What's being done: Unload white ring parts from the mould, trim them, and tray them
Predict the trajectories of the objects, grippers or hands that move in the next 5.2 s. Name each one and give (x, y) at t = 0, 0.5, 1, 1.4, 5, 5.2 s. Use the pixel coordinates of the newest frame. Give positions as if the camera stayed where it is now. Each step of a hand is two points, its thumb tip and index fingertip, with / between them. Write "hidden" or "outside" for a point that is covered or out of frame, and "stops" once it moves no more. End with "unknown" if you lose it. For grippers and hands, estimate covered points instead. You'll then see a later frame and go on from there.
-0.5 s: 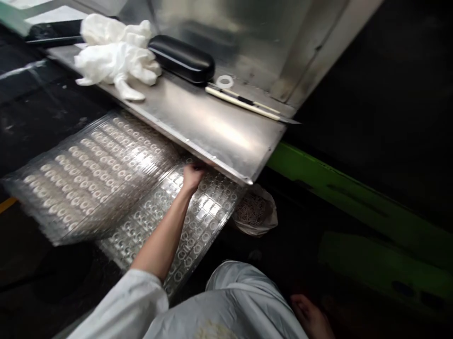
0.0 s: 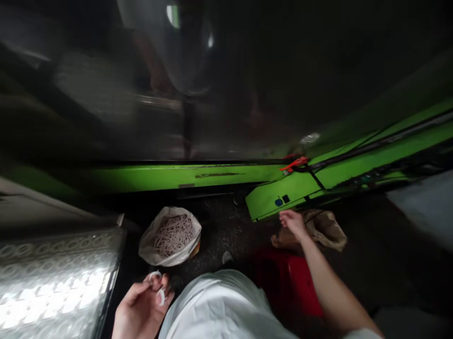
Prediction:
red air blow gun: (295, 165) (304, 162) (303, 241) (264, 235) (302, 164) (302, 164)
white plastic ring: (157, 285) (250, 237) hidden hidden hidden hidden
left hand: (155, 282)/(155, 283) (243, 221)/(249, 230) (230, 218)/(235, 224) (221, 245)/(226, 254) unknown
right hand: (279, 214)/(280, 215) (295, 163)/(297, 161) (297, 244)/(296, 248) (261, 240)/(268, 241) unknown

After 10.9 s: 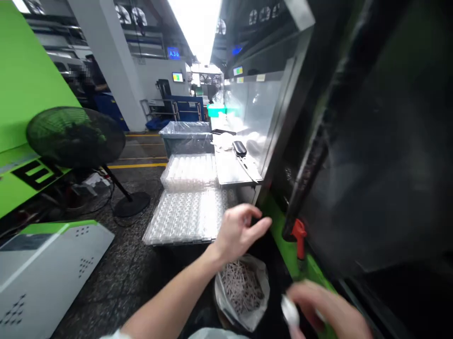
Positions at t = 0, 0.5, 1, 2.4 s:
left hand: (270, 222)/(261, 223) (184, 254)/(182, 266) (200, 255)/(198, 266) (205, 266)/(199, 275)

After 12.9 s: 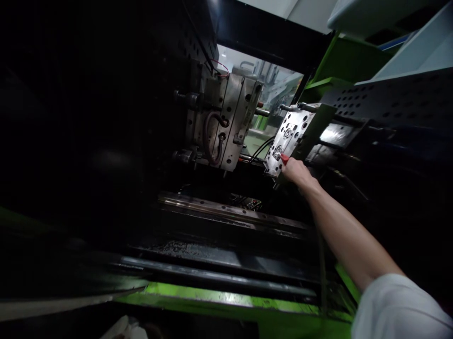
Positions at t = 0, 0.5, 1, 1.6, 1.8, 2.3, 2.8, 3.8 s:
red air blow gun: (285, 160) (284, 158) (207, 338) (89, 285) (89, 294) stops
white plastic ring: hidden hidden hidden hidden hidden outside outside (265, 220)
right hand: (283, 165)/(287, 165) (282, 165)/(288, 162) outside outside/(87, 327) unknown

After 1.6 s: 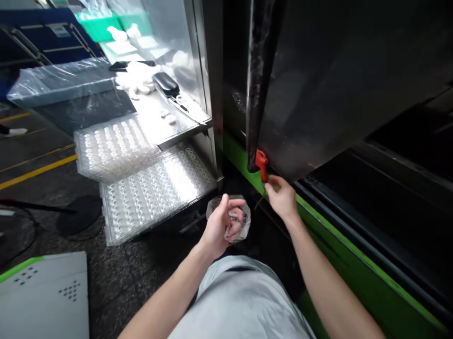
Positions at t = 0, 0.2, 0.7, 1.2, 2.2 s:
white plastic ring: hidden (249, 215) (296, 208) (348, 211) outside
left hand: (234, 194)/(246, 205) (247, 191)/(261, 200) (295, 210)/(292, 212) (353, 213)/(339, 212) outside
right hand: (266, 184)/(265, 180) (263, 220)/(258, 210) (301, 212)/(289, 212) (354, 223)/(356, 213) outside

